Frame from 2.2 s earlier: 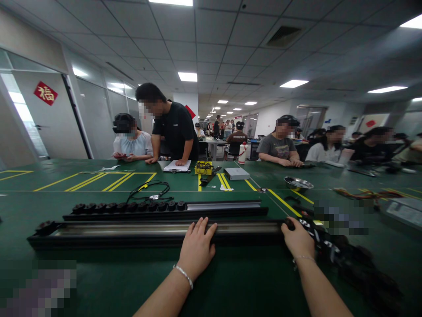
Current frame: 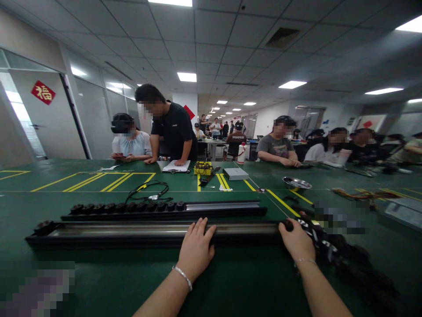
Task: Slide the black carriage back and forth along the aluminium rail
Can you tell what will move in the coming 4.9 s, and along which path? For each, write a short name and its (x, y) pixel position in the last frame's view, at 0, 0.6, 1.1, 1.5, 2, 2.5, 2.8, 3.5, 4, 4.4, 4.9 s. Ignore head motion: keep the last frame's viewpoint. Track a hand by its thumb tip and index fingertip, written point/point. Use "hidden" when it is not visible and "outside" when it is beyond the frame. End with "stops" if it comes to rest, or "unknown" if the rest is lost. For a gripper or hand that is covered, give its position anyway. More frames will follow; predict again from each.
black carriage with metal fittings: (289, 225) (290, 226) (290, 226) (290, 226) (290, 226) (299, 227) stops
left hand: (212, 246)/(216, 227) (212, 246)/(216, 227) (211, 246)/(215, 228) (210, 245)/(212, 234) (210, 245)/(211, 236) (210, 245)/(211, 236) (210, 245)/(211, 236) (210, 245)/(213, 231) stops
right hand: (282, 223)/(287, 221) (282, 223)/(288, 223) (282, 224)/(287, 222) (282, 224)/(286, 222) (283, 224)/(286, 223) (291, 225)/(295, 225) (291, 225)/(295, 225) (292, 225)/(297, 225) stops

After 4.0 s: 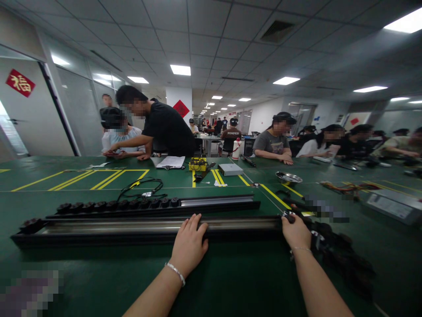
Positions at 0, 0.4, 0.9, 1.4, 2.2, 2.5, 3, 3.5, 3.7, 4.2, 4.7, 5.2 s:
black carriage with knob: (32, 226) (32, 226) (32, 226) (32, 226) (32, 226) (32, 226) (32, 226) (32, 226) (32, 226) (32, 226) (32, 226) (40, 224)
left hand: (205, 239)/(208, 226) (205, 239)/(208, 226) (204, 239)/(208, 226) (204, 239)/(208, 226) (204, 239)/(208, 226) (204, 239)/(208, 226) (205, 240)/(209, 225) (204, 239)/(208, 222) (199, 233)/(202, 218) (171, 224)/(170, 214) (135, 222)/(138, 211) (71, 220)/(36, 215)
right hand: (284, 217)/(289, 216) (284, 217)/(290, 217) (284, 217)/(289, 215) (286, 217)/(289, 215) (296, 221)/(301, 218) (300, 221)/(308, 216) (293, 217)/(316, 214) (250, 216)/(253, 202) (234, 223)/(230, 214) (209, 225)/(206, 216) (144, 227)/(147, 216) (142, 229)/(149, 218)

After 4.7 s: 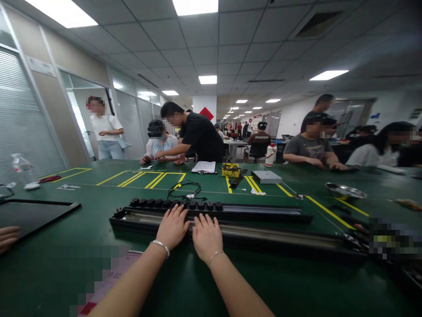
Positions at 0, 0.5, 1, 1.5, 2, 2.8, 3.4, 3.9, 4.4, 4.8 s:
black carriage with knob: (121, 212) (124, 212) (127, 212) (129, 212) (132, 212) (136, 212) (135, 214) (138, 214) (141, 214) (142, 214)
left hand: (187, 221)/(187, 211) (140, 212)/(119, 206) (138, 214)/(119, 209) (138, 214)/(126, 209) (137, 214)/(130, 210) (137, 215)/(134, 210) (138, 216)/(134, 213) (142, 217)/(135, 214) (143, 218)/(138, 216) (144, 218)/(139, 216)

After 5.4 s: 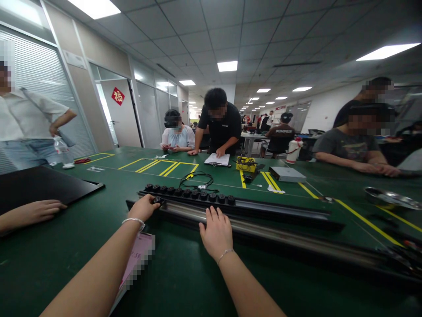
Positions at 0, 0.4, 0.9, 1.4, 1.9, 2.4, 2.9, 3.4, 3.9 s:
black carriage with knob: (157, 202) (159, 202) (160, 202) (160, 202) (162, 203) (165, 203) (166, 204) (167, 204) (169, 204)
left hand: (158, 204)/(155, 201) (159, 204)/(155, 202) (159, 204)/(156, 202) (159, 204)/(157, 202) (160, 205)/(157, 203) (165, 205)/(162, 203) stops

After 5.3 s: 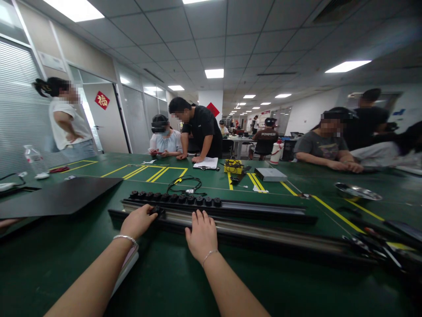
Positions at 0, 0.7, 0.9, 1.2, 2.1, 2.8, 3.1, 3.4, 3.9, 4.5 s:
black carriage with knob: (158, 211) (160, 211) (161, 211) (161, 212) (162, 212) (163, 212) (167, 213) stops
left hand: (156, 214)/(153, 211) (158, 214)/(155, 212) (158, 214)/(155, 212) (158, 214)/(155, 212) (160, 214)/(157, 213) (161, 214)/(158, 213) (165, 215)/(162, 213) (165, 216)/(163, 214) (165, 216)/(163, 212) (167, 216)/(165, 216)

